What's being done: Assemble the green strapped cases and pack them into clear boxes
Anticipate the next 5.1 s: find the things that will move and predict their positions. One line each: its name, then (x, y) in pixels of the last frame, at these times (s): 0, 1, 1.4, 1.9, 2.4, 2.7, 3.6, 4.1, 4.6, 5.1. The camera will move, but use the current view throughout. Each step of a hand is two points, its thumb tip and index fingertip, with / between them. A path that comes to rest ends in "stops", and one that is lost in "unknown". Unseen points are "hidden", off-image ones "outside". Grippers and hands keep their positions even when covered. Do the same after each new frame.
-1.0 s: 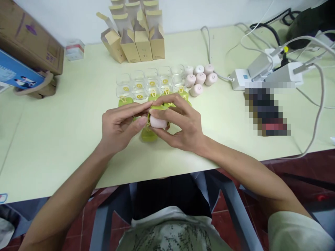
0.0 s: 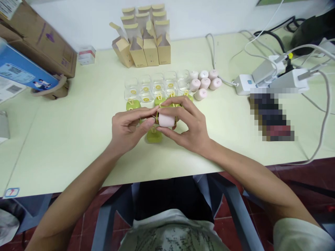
green strapped case: (163, 111) (148, 118) (154, 117) (147, 107) (155, 101) (132, 99) (140, 105) stops
pale pink earbud case: (166, 121) (164, 118) (168, 118) (165, 113) (164, 108) hidden hidden hidden hidden hidden
left hand: (155, 120)/(159, 109) (153, 117)/(157, 103) (154, 119)/(157, 120) (119, 93)/(124, 88) (118, 103)/(124, 101) (124, 104)/(126, 98) (127, 106)/(130, 105) (126, 105)/(128, 101) (120, 99)/(121, 98) (122, 102)/(122, 86)
right hand: (158, 129)/(156, 114) (166, 124)/(156, 109) (160, 137)/(166, 114) (168, 114)/(162, 94) (164, 114)/(165, 90) (147, 105)/(138, 94) (150, 106)/(143, 103) (149, 105)/(144, 101) (143, 91)/(142, 86) (200, 64)/(213, 64)

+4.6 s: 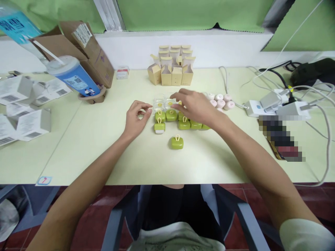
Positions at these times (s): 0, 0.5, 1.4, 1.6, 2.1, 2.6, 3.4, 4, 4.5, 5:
green strapped case: (176, 143) (176, 143) (180, 136) (173, 130) (175, 130) (174, 133) (174, 133) (177, 132) (185, 131) (184, 132)
pale pink earbud case: (217, 112) (217, 112) (232, 83) (237, 87) (189, 129) (185, 132) (184, 132) (183, 136) (186, 141) (186, 139)
left hand: (153, 109)/(152, 107) (152, 111)/(151, 98) (179, 143)/(191, 136) (181, 142)/(181, 119) (183, 142)/(181, 118) (183, 145)/(183, 122) (185, 146)/(182, 123) (183, 145)/(177, 119) (182, 138)/(179, 132) (181, 133)/(179, 131)
right hand: (174, 104)/(171, 100) (221, 89)/(230, 90) (226, 89)/(227, 83) (228, 100)/(234, 68) (195, 132)/(190, 123) (190, 136)/(183, 126) (188, 135)/(181, 127) (182, 146)/(175, 136) (178, 148)/(175, 137) (178, 145)/(177, 134)

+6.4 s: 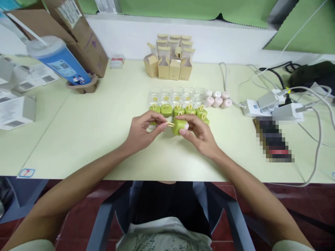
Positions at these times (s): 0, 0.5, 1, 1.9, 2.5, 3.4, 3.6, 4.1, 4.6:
green strapped case: (179, 127) (172, 122) (166, 123) (166, 121) stops
pale pink earbud case: (186, 126) hidden hidden hidden (167, 126) stops
left hand: (169, 125)/(165, 121) (151, 117)/(148, 116) (156, 127)/(153, 122) (154, 124)/(152, 122) (156, 126)/(153, 122) (152, 111)/(153, 107) (152, 109)/(154, 108) (152, 107)/(152, 108) (151, 105)/(152, 106)
right hand: (178, 131)/(176, 120) (172, 129)/(166, 119) (167, 127)/(162, 119) (166, 125)/(164, 120) (169, 122)/(165, 121) (166, 123)/(165, 106) (167, 123)/(165, 107) (168, 123)/(166, 112) (169, 122)/(166, 113)

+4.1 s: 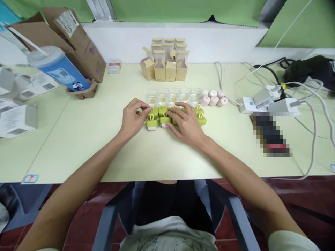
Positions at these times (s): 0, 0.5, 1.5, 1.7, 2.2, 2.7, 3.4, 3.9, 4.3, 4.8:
green strapped case: hidden hidden hidden hidden hidden (177, 111) (177, 122) stops
green strapped case: hidden hidden hidden hidden hidden (177, 119) (178, 132) (178, 132) (178, 132) (178, 135)
left hand: (149, 108)/(150, 109) (148, 107)/(150, 108) (156, 126)/(152, 122) (156, 126)/(153, 122) (156, 126)/(154, 118) (145, 108)/(145, 109) (147, 107)/(148, 106) (145, 108)/(147, 106) (141, 105)/(141, 103) (173, 137)/(183, 132)
right hand: (166, 123)/(164, 113) (167, 123)/(163, 114) (173, 121)/(166, 117) (168, 125)/(162, 118) (166, 124)/(162, 117) (173, 121)/(172, 109) (180, 116)/(180, 119) (207, 95)/(203, 97) (226, 98)/(222, 94) (225, 99)/(225, 94)

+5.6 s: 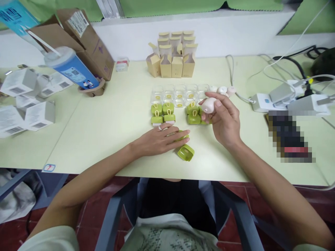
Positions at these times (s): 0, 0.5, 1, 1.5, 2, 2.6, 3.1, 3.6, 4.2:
green strapped case: (183, 136) (171, 124) (172, 127) (171, 129) (174, 126) (179, 126) stops
pale pink earbud case: (208, 105) (189, 120) (181, 126) (180, 126) (183, 128) (184, 133) (184, 135) (183, 134) (183, 133)
left hand: (174, 140)/(189, 142) (175, 131)/(175, 112) (176, 134)/(177, 118) (178, 137)/(177, 120) (178, 140)/(173, 114) (178, 138)/(176, 135) (180, 143)/(176, 135) stops
right hand: (216, 102)/(202, 93) (186, 131)/(186, 113) (184, 131)/(179, 119) (183, 131)/(179, 121) (181, 138)/(171, 128) (177, 143)/(173, 132) (177, 146)/(175, 135) (180, 139)/(175, 135) (176, 143)/(173, 132)

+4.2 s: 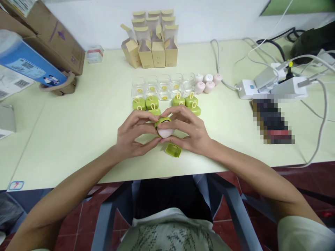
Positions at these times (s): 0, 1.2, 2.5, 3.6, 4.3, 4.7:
green strapped case: (163, 123) (165, 117) (169, 98) (165, 100) stops
left hand: (165, 140)/(160, 131) (155, 124)/(153, 113) (134, 103)/(132, 103) (137, 103)/(133, 102) stops
right hand: (160, 141)/(156, 130) (165, 131)/(169, 112) (170, 104)/(163, 96) (166, 101)/(164, 100) (169, 94)/(167, 100) (166, 94)/(162, 92)

